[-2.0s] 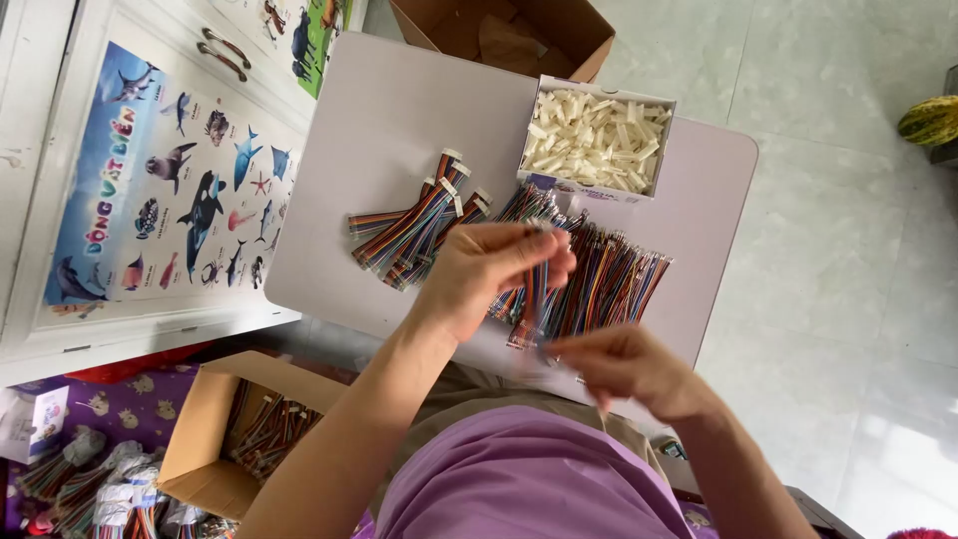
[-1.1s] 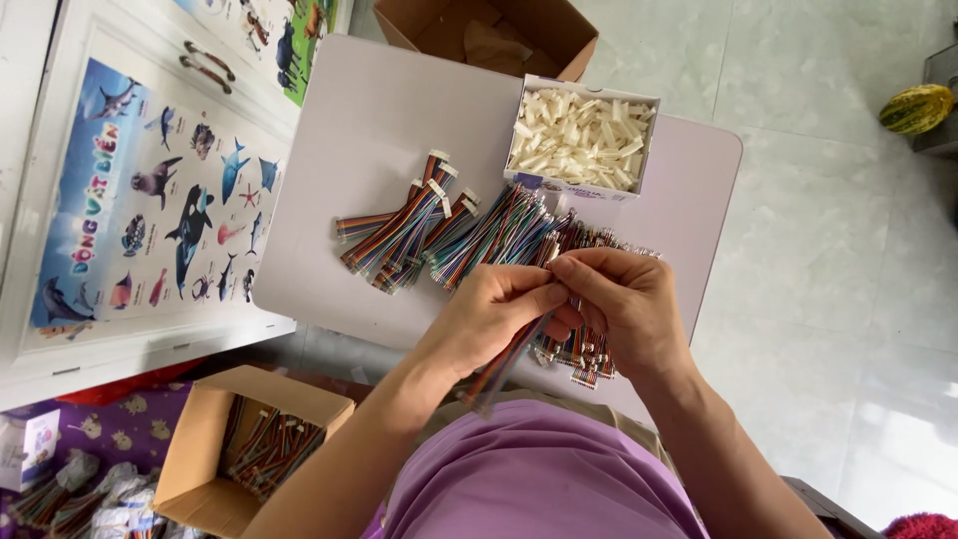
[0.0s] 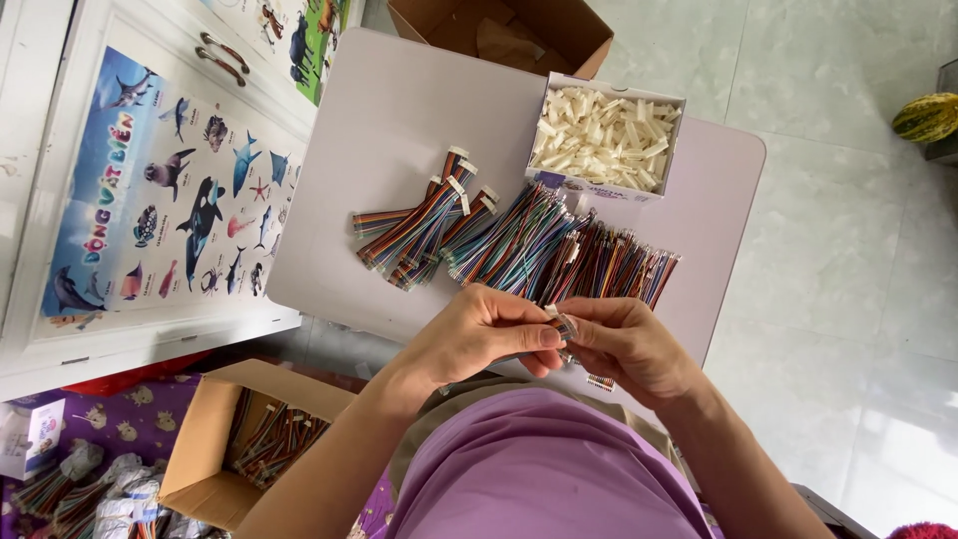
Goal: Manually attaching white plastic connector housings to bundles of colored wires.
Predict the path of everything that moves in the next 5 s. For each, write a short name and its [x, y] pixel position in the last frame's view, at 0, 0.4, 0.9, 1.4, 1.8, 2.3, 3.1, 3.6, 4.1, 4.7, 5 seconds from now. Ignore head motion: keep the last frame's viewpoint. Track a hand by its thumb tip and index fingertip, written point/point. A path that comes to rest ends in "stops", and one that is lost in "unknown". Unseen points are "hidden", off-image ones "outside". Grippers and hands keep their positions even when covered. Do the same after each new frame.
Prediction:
multicolored wire bundle: [501, 347] [502, 342] [504, 340] [503, 340] [503, 336] [504, 336] [506, 331] [518, 311] [406, 206] [383, 185] [383, 185]
white plastic connector housing: [552, 311] [580, 318] [578, 317] [579, 317] [577, 315] [571, 320] [563, 316] [569, 304] [499, 229] [428, 153] [428, 153]
left hand: [551, 329]/[562, 333] [557, 328]/[555, 342] [558, 328]/[551, 342] [557, 326]/[552, 341] [557, 328]/[546, 341] [551, 329]/[548, 341] [549, 323]/[538, 342] [552, 316]/[538, 331] [449, 186]/[439, 195] [576, 337]/[555, 338] [571, 300]/[569, 313]
right hand: [574, 316]/[553, 314] [594, 317]/[572, 304] [593, 312]/[574, 299] [593, 313]/[572, 301] [587, 311]/[571, 305] [576, 325]/[566, 318] [564, 318]/[559, 315] [575, 308]/[565, 304] [633, 270]/[620, 273] [595, 317]/[588, 364] [627, 336]/[610, 362]

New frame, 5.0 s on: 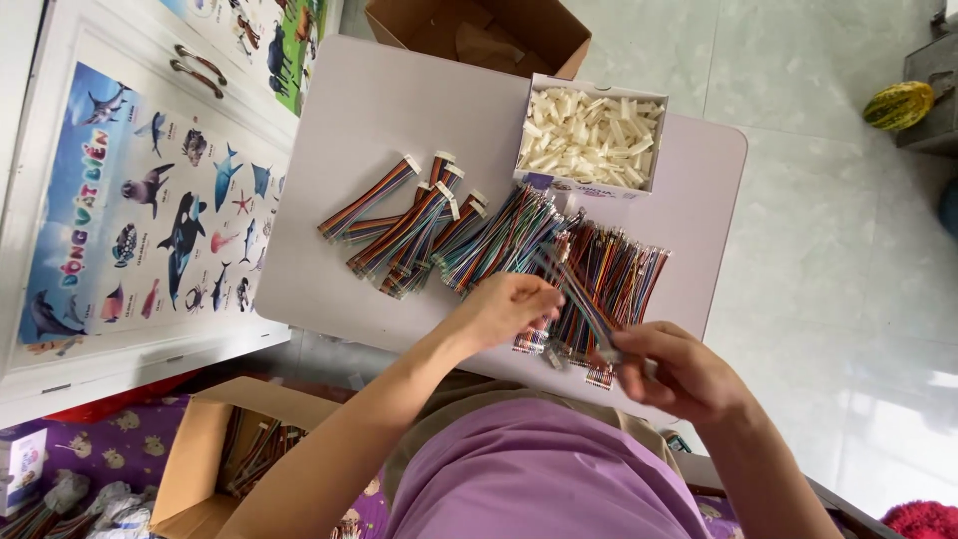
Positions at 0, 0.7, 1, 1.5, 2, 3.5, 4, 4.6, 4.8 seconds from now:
multicolored wire bundle: [581, 299] [595, 237] [571, 243] [540, 291] [549, 353] [534, 356] [514, 334] [511, 358] [512, 349]
white plastic connector housing: hidden hidden hidden hidden hidden hidden [604, 301] [568, 306] [572, 311]
left hand: [565, 299]/[564, 312] [578, 301]/[585, 298] [574, 291]/[588, 284] [529, 223]/[550, 227] [586, 305]/[598, 305] [570, 295]/[582, 307] [556, 278]/[567, 282] [563, 326]/[573, 333] [571, 329]/[574, 339]
right hand: [621, 332]/[606, 359] [588, 314]/[571, 326] [576, 316]/[565, 330] [563, 351]/[561, 368] [608, 256]/[597, 293] [580, 263]/[554, 275] [605, 253]/[569, 238] [588, 315]/[560, 283] [587, 324]/[565, 307]

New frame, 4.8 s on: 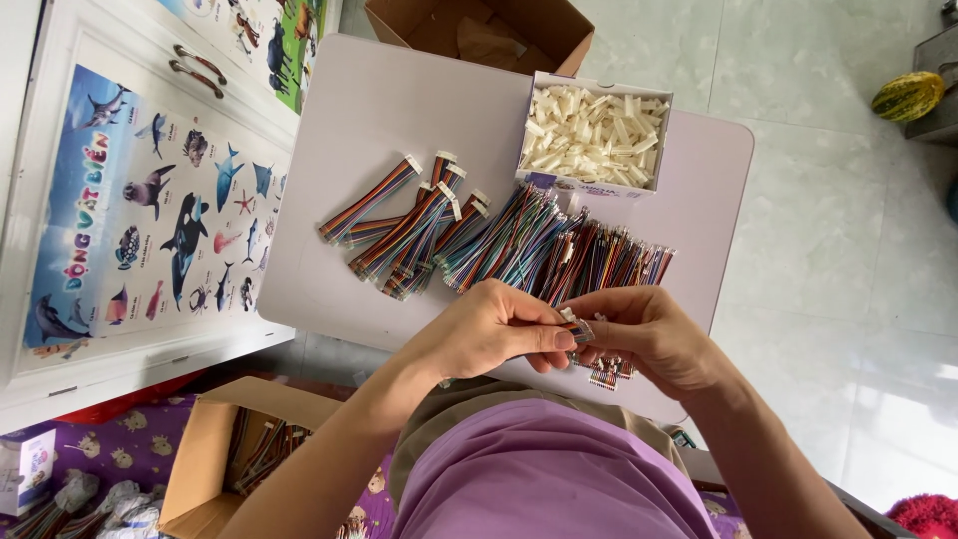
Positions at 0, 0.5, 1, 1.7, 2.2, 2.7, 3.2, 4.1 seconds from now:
multicolored wire bundle: [509, 353] [491, 350] [491, 352] [489, 347] [488, 351] [499, 338] [508, 315] [389, 236]
white plastic connector housing: [569, 314] [583, 321] [581, 321] [576, 312] [564, 315] [566, 323] [568, 295] [426, 194]
left hand: [567, 333]/[571, 343] [557, 331]/[556, 346] [562, 334]/[554, 350] [561, 331]/[555, 340] [553, 328]/[550, 338] [554, 335]/[547, 351] [552, 314]/[536, 327] [549, 324]/[526, 320]
right hand: [584, 327]/[562, 311] [599, 319]/[576, 305] [595, 313]/[574, 305] [591, 310]/[574, 302] [568, 317]/[561, 315] [562, 330]/[555, 326] [575, 304]/[567, 299] [606, 322]/[604, 331]

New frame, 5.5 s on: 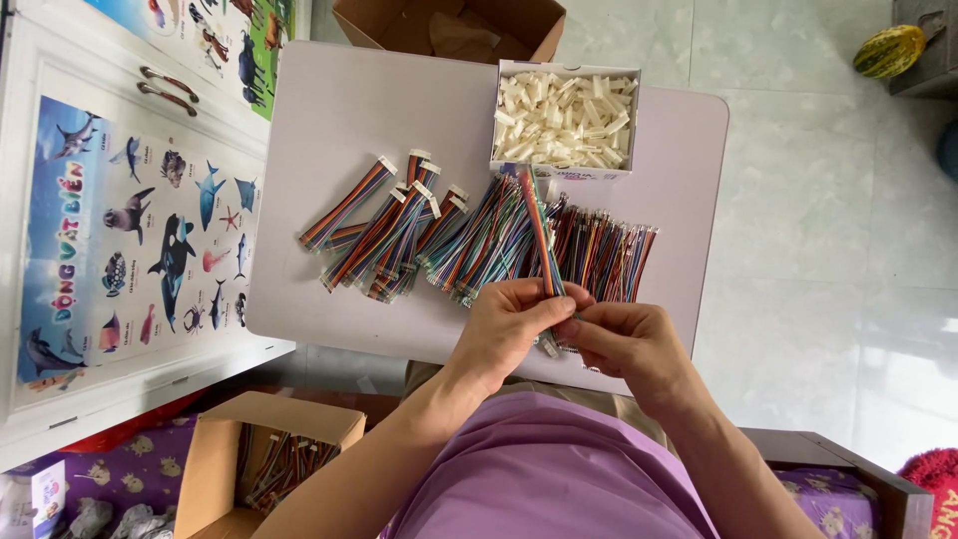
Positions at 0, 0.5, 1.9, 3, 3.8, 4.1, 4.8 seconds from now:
multicolored wire bundle: [542, 247] [545, 246] [539, 349] [518, 335] [514, 350] [496, 340] [486, 342]
white plastic connector housing: hidden hidden hidden [606, 285] [564, 305] [578, 304] [578, 308]
left hand: [567, 300]/[582, 295] [572, 295]/[582, 295] [580, 298]/[592, 302] [555, 276]/[570, 282] [567, 331]/[577, 341] [561, 321]/[557, 338] [553, 318]/[549, 338]
right hand: [574, 325]/[567, 338] [580, 319]/[569, 326] [608, 238]/[570, 277] [611, 242]/[567, 239] [588, 307]/[561, 293] [599, 300]/[577, 293] [601, 300]/[579, 291]

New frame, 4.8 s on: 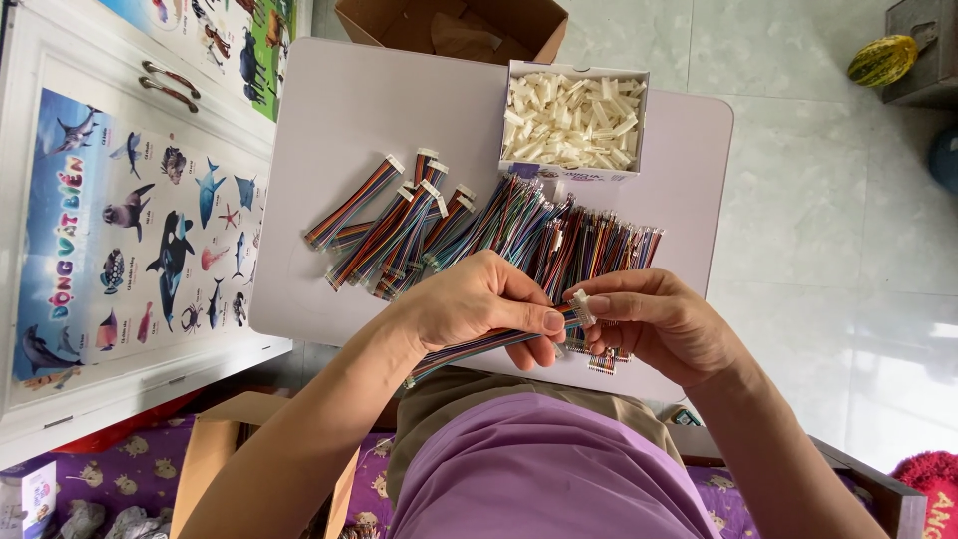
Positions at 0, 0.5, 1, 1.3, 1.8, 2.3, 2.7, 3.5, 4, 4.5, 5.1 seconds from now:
multicolored wire bundle: [491, 341] [487, 339] [486, 339] [487, 346] [486, 336] [503, 298] [442, 292] [360, 229] stops
multicolored wire bundle: hidden hidden hidden hidden hidden hidden hidden hidden hidden [564, 264] [520, 279]
white plastic connector housing: [582, 308] [579, 306] [573, 303] [567, 287] [558, 287] [559, 274] [495, 262] [382, 174] stops
handful of white connector housings: hidden hidden hidden hidden hidden hidden hidden [627, 105] [603, 100] [596, 124] [594, 112]
left hand: [558, 319]/[553, 338] [561, 315]/[554, 335] [558, 320]/[554, 328] [558, 311]/[557, 324] [552, 306]/[552, 326] [553, 290]/[539, 311] [481, 277]/[484, 275] [433, 194]/[417, 168] [585, 301]/[574, 283] [580, 332]/[589, 312] [486, 320]/[500, 311]
right hand: [605, 301]/[582, 292] [600, 300]/[579, 293] [593, 297]/[579, 295] [574, 295]/[568, 293] [574, 290]/[563, 289] [578, 273]/[564, 271] [534, 287]/[521, 286] [580, 121]/[585, 117] [564, 96]/[564, 82] [586, 79]/[575, 81] [615, 46]/[594, 73]

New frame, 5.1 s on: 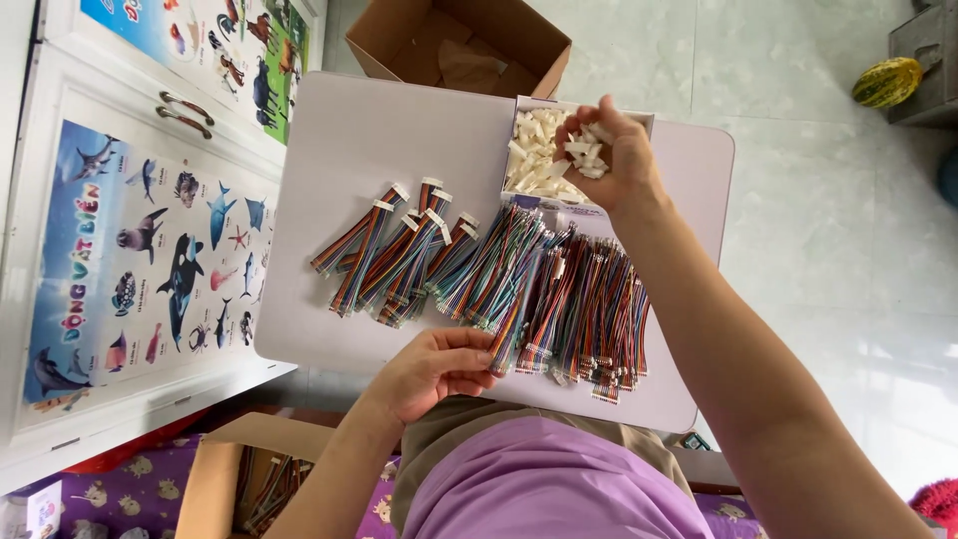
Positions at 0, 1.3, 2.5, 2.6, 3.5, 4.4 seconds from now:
multicolored wire bundle: [516, 311] [494, 264] [525, 358] [522, 365] [519, 376] [510, 330]
handful of white connector housings: [587, 151] [581, 328] [613, 312] [612, 318] [600, 323] [599, 302]
left hand: [483, 352]/[497, 342] [519, 296]/[532, 285] [560, 323]/[565, 327] [555, 322]/[562, 326] [551, 322]/[561, 325] [537, 307]/[547, 312]
right hand: [606, 91]/[586, 115] [539, 339]/[542, 350] [576, 272]/[558, 291] [581, 269]/[561, 307] [569, 270]/[550, 306] [547, 283]/[531, 292]

